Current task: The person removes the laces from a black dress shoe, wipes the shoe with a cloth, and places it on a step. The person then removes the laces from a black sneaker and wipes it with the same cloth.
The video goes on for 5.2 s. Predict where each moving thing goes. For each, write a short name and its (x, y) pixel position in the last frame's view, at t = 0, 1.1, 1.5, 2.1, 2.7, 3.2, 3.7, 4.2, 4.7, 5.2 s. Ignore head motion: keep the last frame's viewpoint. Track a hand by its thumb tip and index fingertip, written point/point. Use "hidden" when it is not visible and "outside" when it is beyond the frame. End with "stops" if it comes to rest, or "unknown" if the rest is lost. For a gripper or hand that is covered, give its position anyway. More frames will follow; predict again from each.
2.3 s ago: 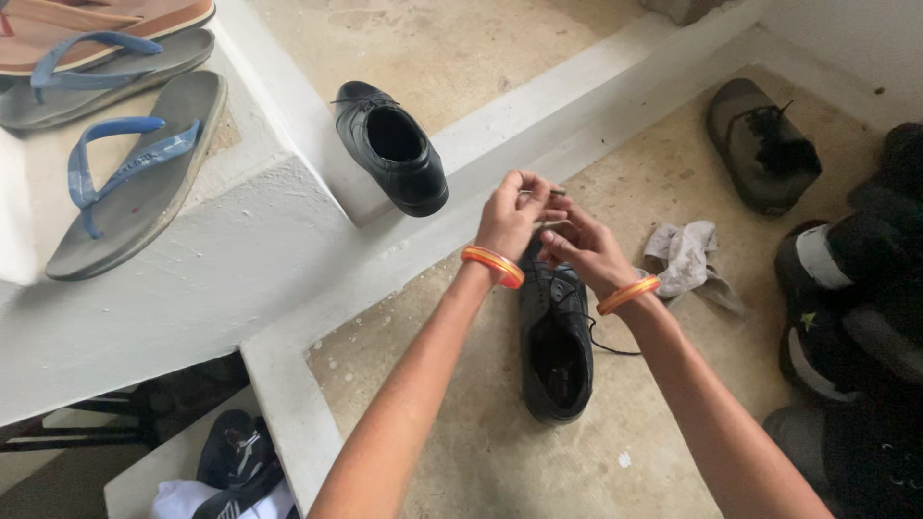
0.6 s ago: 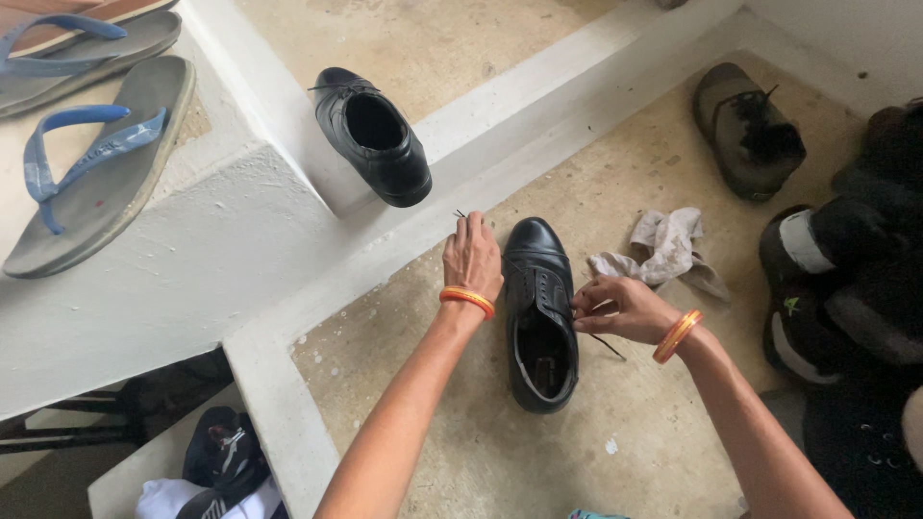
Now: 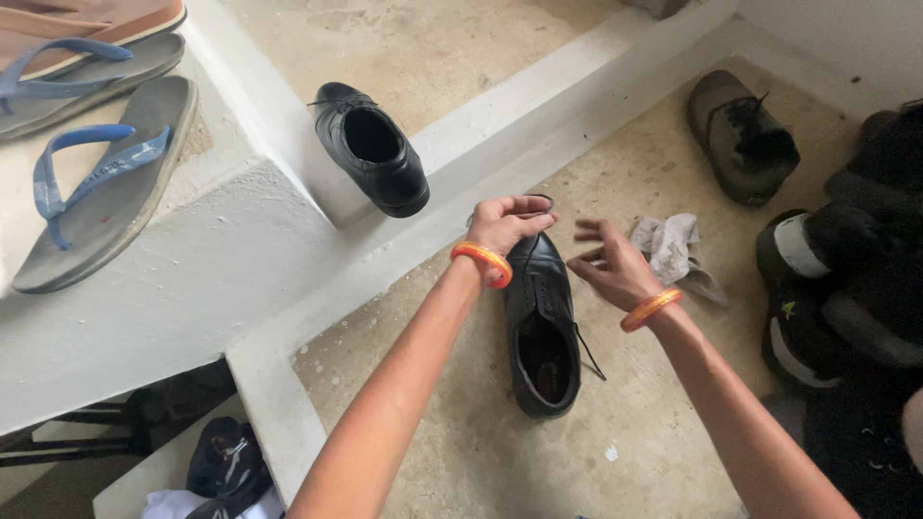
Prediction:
black dress shoe: (541, 321) (542, 318) (543, 319) (540, 319) (526, 317) (518, 296) stops
black shoelace: (531, 206) (566, 239) (565, 254) (570, 287) (567, 236) (550, 242) (548, 244) (533, 257) (544, 250) (544, 252)
left hand: (547, 219)/(545, 206) (517, 278)/(521, 268) (507, 266)/(505, 267) (514, 259)/(504, 236) (505, 303)/(499, 290) (505, 279)/(506, 276) (518, 323)/(514, 290) (535, 300)/(524, 281) (506, 279)/(524, 287) (527, 287)/(530, 281)
right hand: (571, 263)/(578, 227) (582, 274)/(575, 279) (563, 292)/(563, 294) (568, 320)/(569, 312) (598, 259)/(584, 262) (578, 267)/(568, 267) (565, 285)/(574, 268) (558, 294)/(560, 285) (555, 290)/(559, 284) (548, 288)/(552, 280)

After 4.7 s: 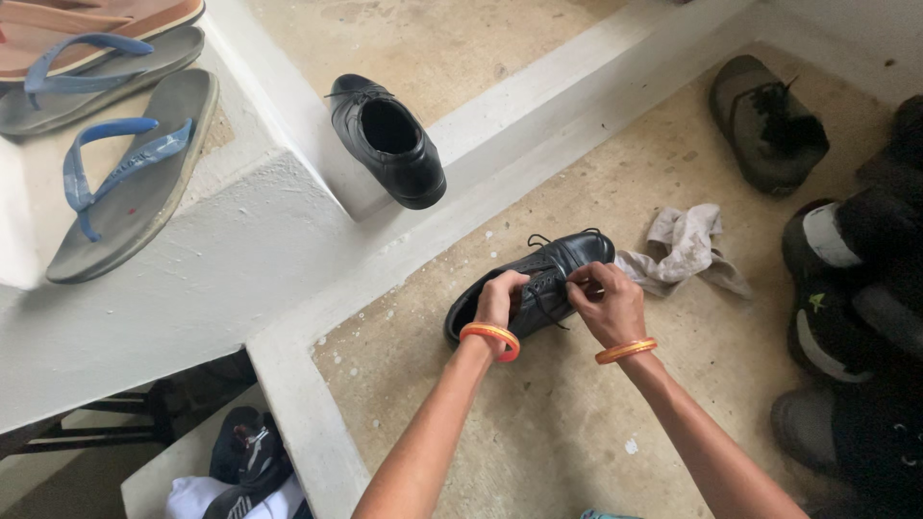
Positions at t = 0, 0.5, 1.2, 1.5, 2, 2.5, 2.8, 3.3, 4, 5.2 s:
black shoelace: (560, 245) (559, 248) (540, 260) (481, 232) (523, 238) (526, 249) (512, 262) (504, 273) (634, 258) (570, 320)
left hand: (521, 274)/(539, 283) (542, 282)/(545, 276) (485, 274)/(489, 286) (374, 176)/(385, 176) (517, 258)/(528, 243) (524, 270)/(527, 258) (491, 293)/(490, 288) (502, 270)/(490, 255) (539, 279)/(573, 274) (529, 257)/(533, 252)
right hand: (571, 286)/(575, 279) (564, 284)/(568, 275) (562, 290)/(591, 242) (563, 291)/(588, 245) (562, 290)/(585, 246) (561, 291)/(584, 247) (563, 290)/(586, 245) (568, 285)/(583, 259) (667, 202)/(642, 198) (579, 286)/(576, 269)

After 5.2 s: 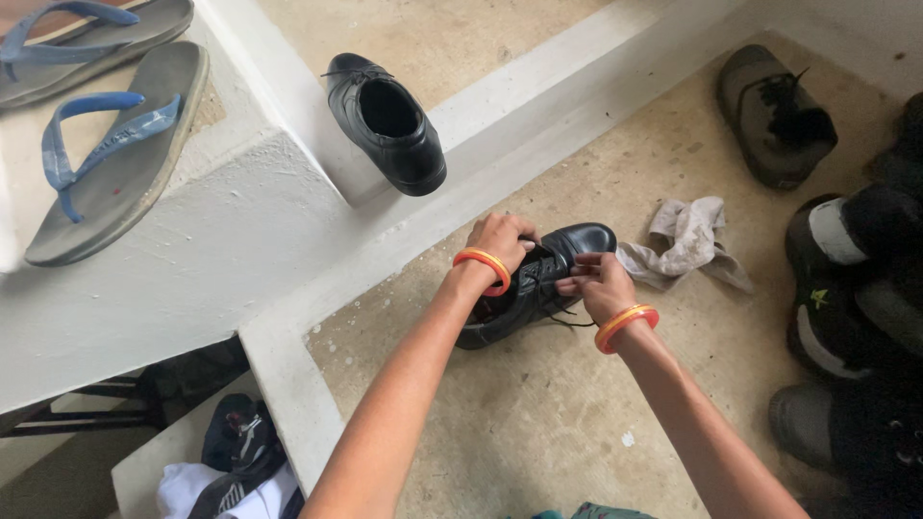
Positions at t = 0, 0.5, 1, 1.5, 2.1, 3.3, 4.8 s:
black dress shoe: (531, 285) (534, 288) (557, 298) stops
black shoelace: (565, 313) (565, 313) (565, 313) (623, 303) (643, 230) (591, 255) (573, 262)
left hand: (532, 244)/(536, 240) (533, 250)/(539, 245) (545, 262)/(544, 253) (550, 262)/(548, 251) stops
right hand: (581, 276)/(578, 258) (595, 267)/(599, 255) (597, 256)/(592, 244) (651, 289)/(645, 280) (696, 218)/(695, 197) (587, 249)/(553, 229) (573, 258)/(575, 246)

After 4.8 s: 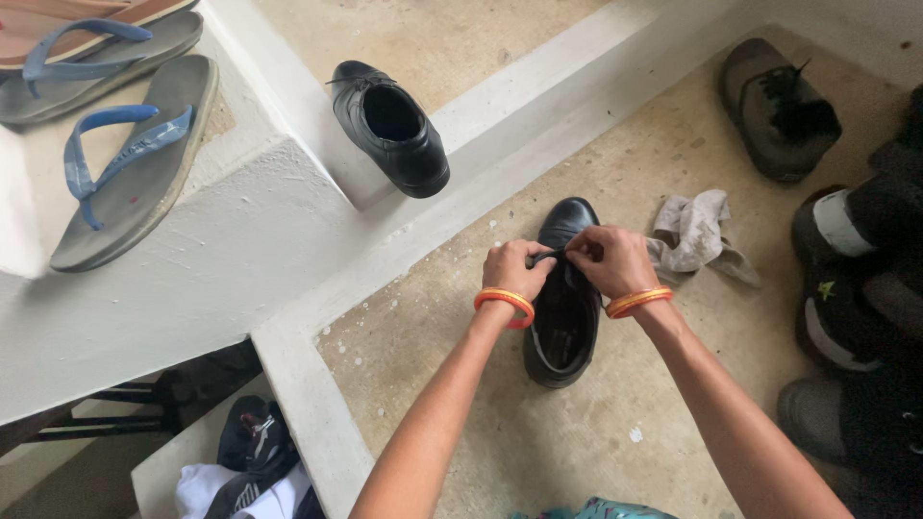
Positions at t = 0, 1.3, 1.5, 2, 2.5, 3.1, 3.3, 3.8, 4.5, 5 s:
black shoelace: (565, 257) (560, 257) (540, 226) (601, 209) (614, 198) (650, 242) (616, 259) (603, 283) (596, 282) (576, 272)
left hand: (554, 259)/(549, 248) (546, 249)/(541, 251) (523, 205)/(523, 212) (583, 220)/(573, 197) (565, 205)/(573, 194) (581, 258)/(570, 272) (584, 277)/(558, 281) (571, 276)/(551, 257) (563, 287)/(563, 273) (545, 286)/(556, 268)
right hand: (575, 257)/(576, 245) (572, 253)/(595, 213) (577, 245)/(591, 216) (645, 179)/(628, 181) (700, 195)/(680, 193) (735, 200)/(706, 203) (646, 215)/(623, 220) (598, 258)/(588, 237) (592, 262)/(590, 251) (584, 265)/(583, 258)

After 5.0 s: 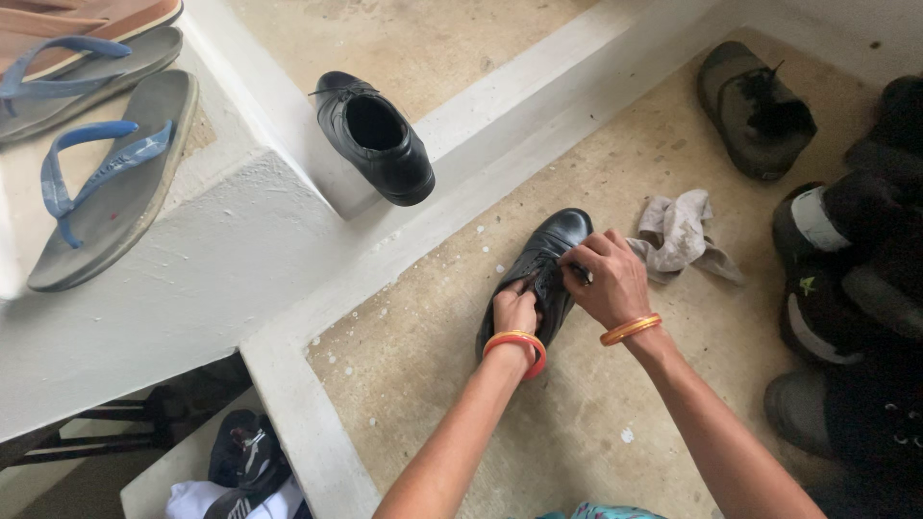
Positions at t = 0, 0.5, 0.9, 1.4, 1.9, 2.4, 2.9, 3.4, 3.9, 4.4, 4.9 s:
black dress shoe: (535, 293) (535, 292) (536, 293) (534, 296) (534, 294) (535, 296) (532, 296) (536, 292) (567, 302) stops
black shoelace: (561, 277) (550, 276) (553, 283) (509, 235) (528, 241) (500, 258) (533, 267) (575, 287) (603, 260) (578, 245) (606, 210)
left hand: (533, 291)/(543, 273) (537, 287)/(541, 279) (535, 284)/(528, 290) (468, 220)/(460, 206) (531, 255)/(533, 244) (466, 257)/(464, 254) (523, 289)/(512, 259) (495, 289)/(504, 245) (552, 302)/(533, 259) (562, 277)/(582, 262) (546, 259)/(558, 237)
right hand: (569, 269)/(568, 262) (565, 275)/(562, 263) (578, 276)/(573, 257) (582, 268)/(579, 256) (535, 297)/(574, 276) (535, 301)/(569, 288) (560, 294)/(563, 284) (606, 301)/(610, 294) (618, 250)/(627, 250) (587, 216)/(574, 209) (680, 191)/(662, 197)

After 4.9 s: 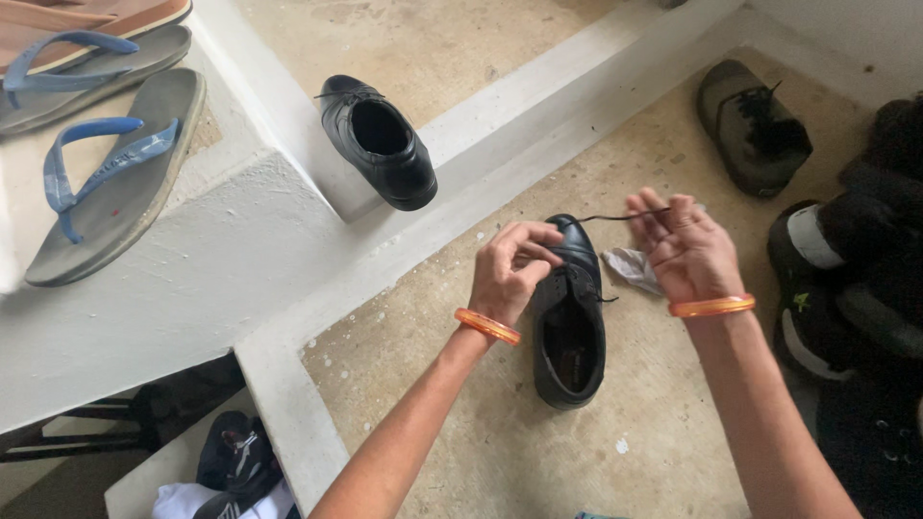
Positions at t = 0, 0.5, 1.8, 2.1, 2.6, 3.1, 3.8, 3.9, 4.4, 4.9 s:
black shoelace: (609, 218) (565, 276) (553, 277) (553, 277) (551, 273) (580, 238) (621, 272) (603, 272) (584, 277) (578, 282)
left hand: (549, 264)/(561, 243) (559, 289)/(548, 274) (547, 286)/(539, 275) (554, 272)/(544, 277) (542, 261)/(530, 264) (578, 214)/(565, 202) (569, 283)/(567, 274) (559, 299)/(568, 278) (567, 289)/(569, 286) (563, 283)/(549, 246)
right hand: (682, 200)/(664, 206) (579, 268)/(574, 259) (558, 278)/(561, 274) (562, 279)/(566, 272) (563, 275)/(564, 272) (595, 203)/(586, 206) (652, 231)/(651, 229) (624, 252)/(623, 243) (593, 283)/(593, 270) (588, 283)/(588, 276)

